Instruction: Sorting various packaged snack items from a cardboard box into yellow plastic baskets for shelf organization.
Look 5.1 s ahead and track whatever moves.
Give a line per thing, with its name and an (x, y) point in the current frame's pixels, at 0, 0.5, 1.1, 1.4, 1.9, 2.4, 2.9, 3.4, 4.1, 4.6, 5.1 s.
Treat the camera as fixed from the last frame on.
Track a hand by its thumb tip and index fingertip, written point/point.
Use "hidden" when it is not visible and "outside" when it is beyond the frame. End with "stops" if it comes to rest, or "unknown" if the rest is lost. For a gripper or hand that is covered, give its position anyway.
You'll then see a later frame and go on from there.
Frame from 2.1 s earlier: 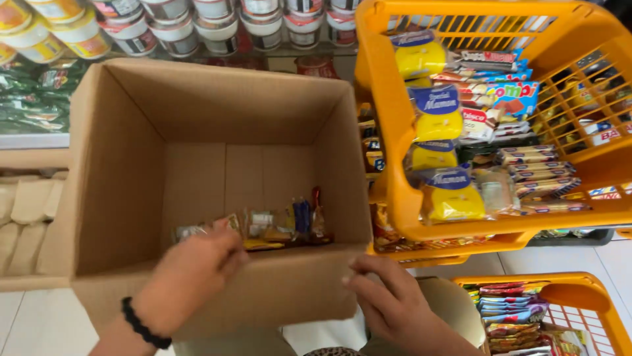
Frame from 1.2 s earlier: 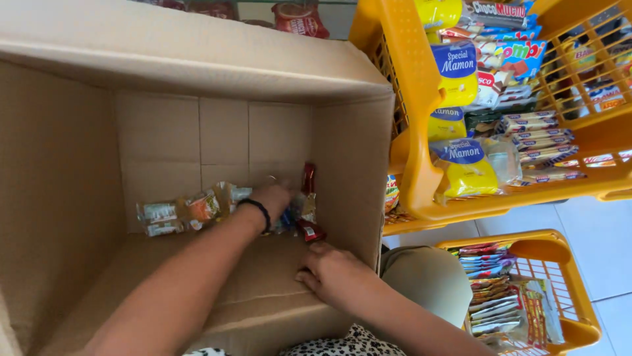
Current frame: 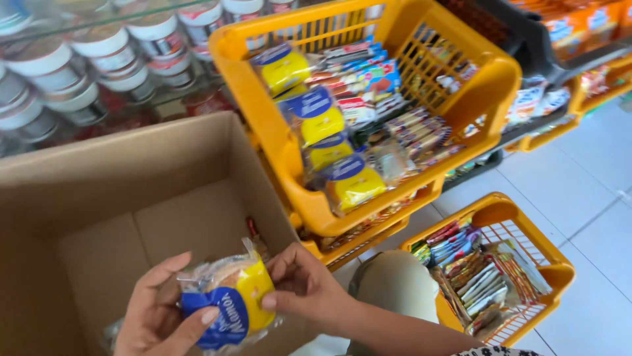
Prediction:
cardboard box: (143, 242) (143, 242) (143, 242) (111, 268) (79, 307) (103, 300) (99, 293) (83, 293) (93, 310) (100, 308) (101, 306)
yellow and blue Special Mamon pack: (227, 303) (356, 176) (334, 179) (329, 161) stops
small clear-wrapped orange cake: hidden hidden hidden hidden (229, 285) (229, 285) (229, 285) (229, 285) (229, 285) (242, 270) (244, 310)
left hand: (214, 308)/(189, 254) (329, 264)/(321, 225) (335, 242)/(331, 213) (237, 285)/(241, 262) (206, 347)/(210, 329) (163, 287)/(169, 278) (233, 295)/(239, 281) (215, 296)/(231, 277) (225, 275)/(235, 265) (244, 278)/(246, 258) (246, 249)/(256, 249)
right hand: (269, 300)/(276, 273) (379, 206)/(409, 162) (350, 195)/(369, 158) (354, 217)/(371, 190) (243, 301)/(220, 289) (268, 315)/(270, 306) (268, 316)/(271, 308) (261, 328)/(251, 318) (289, 338)/(274, 335) (285, 337)/(275, 327) (262, 318)/(264, 282)

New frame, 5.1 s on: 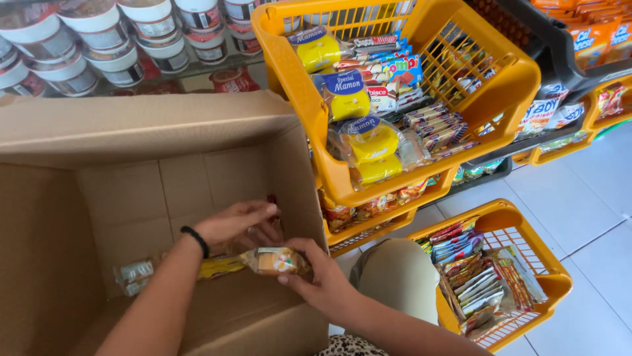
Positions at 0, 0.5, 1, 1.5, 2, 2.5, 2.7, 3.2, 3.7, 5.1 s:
cardboard box: (163, 225) (163, 225) (163, 225) (163, 225) (163, 225) (163, 225) (163, 225) (163, 225) (163, 225) (191, 221)
small clear-wrapped orange cake: (275, 261) (274, 273) (291, 257) (301, 259) (392, 248) (433, 246) (448, 254) (453, 146) (391, 118) (400, 112)
small clear-wrapped orange cake: (264, 220) (259, 213) (254, 206) (240, 236) (324, 243) (370, 243) (386, 247) (421, 237) (431, 221) (415, 148)
left hand: (269, 215)/(276, 218) (275, 231)/(275, 212) (254, 201)/(250, 197) (229, 252)/(231, 229) (311, 268)/(315, 262) (361, 266)/(370, 256) (374, 266)/(382, 258) (408, 265)/(418, 253) (418, 248)/(431, 233) (265, 253)/(263, 241)
right hand: (281, 278)/(286, 246) (281, 291)/(282, 258) (297, 285)/(300, 249) (310, 287)/(307, 248) (388, 269)/(401, 228) (424, 266)/(440, 234) (419, 275)/(445, 249) (448, 166)/(465, 147) (393, 134)/(396, 122) (429, 134)/(439, 133)

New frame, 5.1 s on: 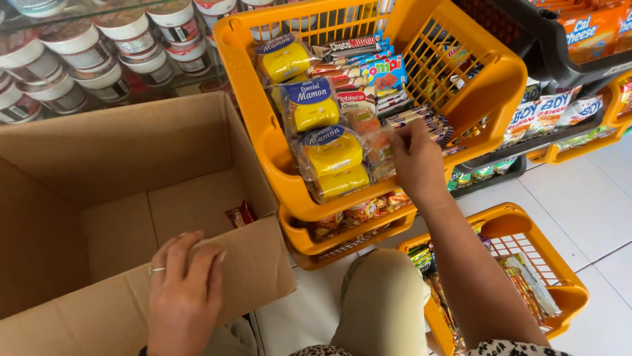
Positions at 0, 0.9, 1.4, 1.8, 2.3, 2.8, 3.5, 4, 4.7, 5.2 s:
cardboard box: (133, 227) (143, 231) (136, 227) (136, 233) (134, 238) (132, 234) (161, 229) stops
small clear-wrapped orange cake: hidden (178, 272) (178, 272) (178, 272) (178, 272) (189, 267) (253, 226) (316, 233) (363, 113) (359, 117)
small clear-wrapped orange cake: (116, 288) (116, 288) (116, 288) (144, 290) (153, 288) (160, 287) (154, 292) (244, 279) (336, 278) (341, 187)
left hand: (223, 257)/(219, 246) (237, 306)/(240, 285) (144, 233)/(149, 225) (163, 298)/(150, 266) (173, 283)/(160, 261) (178, 272)/(183, 256) (233, 249)/(234, 235) (256, 234)/(266, 231) (333, 254)/(337, 236) (341, 195)/(334, 159)
right hand: (390, 138)/(401, 136) (273, 294)/(257, 273) (267, 306)/(266, 298) (267, 311)/(261, 302) (262, 319)/(260, 304) (267, 312)/(268, 296) (266, 252)/(269, 218) (322, 251)/(334, 211) (370, 109)/(383, 96) (421, 154)/(401, 147)

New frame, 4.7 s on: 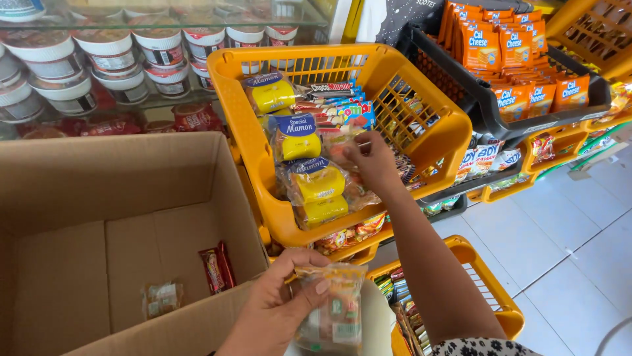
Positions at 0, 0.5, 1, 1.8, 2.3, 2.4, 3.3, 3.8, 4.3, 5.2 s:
cardboard box: (128, 247) (128, 247) (128, 247) (128, 247) (100, 278) (98, 276) (112, 268) (167, 218) stops
small clear-wrapped orange cake: (332, 309) (342, 220) (372, 185) stops
small clear-wrapped orange cake: (163, 299) (163, 299) (163, 299) (163, 299) (163, 299) (163, 299) (187, 280) (202, 268) (218, 290) (219, 282)
yellow snack packet with red and green label: (162, 318) (162, 318) (162, 318) (162, 318) (162, 318) (162, 318) (162, 318) (162, 318) (162, 318) (174, 286)
left hand: (322, 285)/(324, 267) (337, 228)/(330, 193) (323, 212)/(319, 185) (167, 272)/(170, 264) (150, 335)/(166, 319) (151, 346)/(171, 332) (184, 303)/(190, 280) (192, 288)/(193, 259) (169, 278)/(180, 266) (172, 285)/(169, 286)
right hand: (349, 148)/(360, 137) (402, 192)/(383, 185) (400, 190)/(403, 182) (375, 177)/(385, 163) (230, 300)/(226, 290) (225, 312)/(225, 303) (229, 339)/(235, 327) (227, 272)/(233, 256) (227, 278)/(226, 267) (220, 292)/(228, 264)

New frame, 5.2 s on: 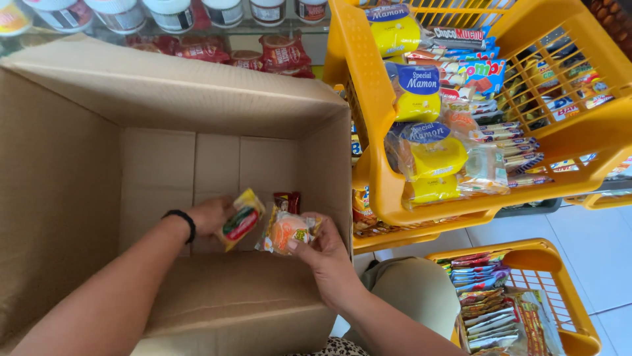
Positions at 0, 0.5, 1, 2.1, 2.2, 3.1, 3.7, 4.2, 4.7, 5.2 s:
cardboard box: (178, 198) (178, 198) (178, 198) (178, 198) (178, 198) (178, 198) (178, 198) (178, 198) (179, 222) (215, 204)
small clear-wrapped orange cake: (288, 232) (282, 250) (364, 295) (510, 253) (494, 260) (529, 249) (507, 120) (479, 134) stops
yellow snack packet with red and green label: (240, 220) (250, 192) hidden (539, 178) (527, 172) (538, 182) stops
left hand: (236, 216)/(232, 215) (241, 198)/(246, 178) unknown
right hand: (291, 245)/(300, 217) (301, 238)/(298, 223) (380, 293)/(360, 245) (526, 176)/(520, 159) (517, 177)/(510, 161) (569, 284)/(535, 230) (494, 126)/(510, 105) (531, 144)/(557, 123) (325, 321)/(312, 302) (323, 339)/(310, 332)

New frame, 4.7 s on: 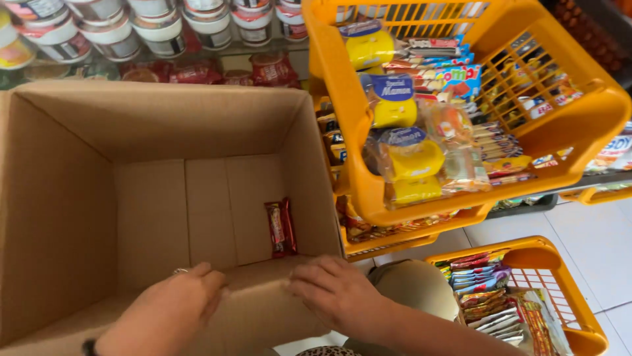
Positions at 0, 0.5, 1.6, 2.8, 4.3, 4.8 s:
cardboard box: (168, 218) (194, 200) (244, 132) stops
red Beng-Beng chocolate bar: (288, 226) (288, 226) (289, 226) (326, 219) (519, 45) (455, 44)
red Beng-Beng chocolate bar: (275, 228) (275, 228) (254, 256) (256, 245) (483, 15) (500, 3)
left hand: (220, 283)/(218, 272) (267, 231)/(290, 215) (273, 248)/(268, 246) (245, 255)/(241, 247) (410, 42)/(405, 13) (417, 52)/(412, 20)
right hand: (304, 302)/(289, 283) (306, 323)/(292, 315) (294, 274)/(294, 244) (286, 253)/(284, 232) (495, 47)/(506, 43) (443, 60)/(465, 45)

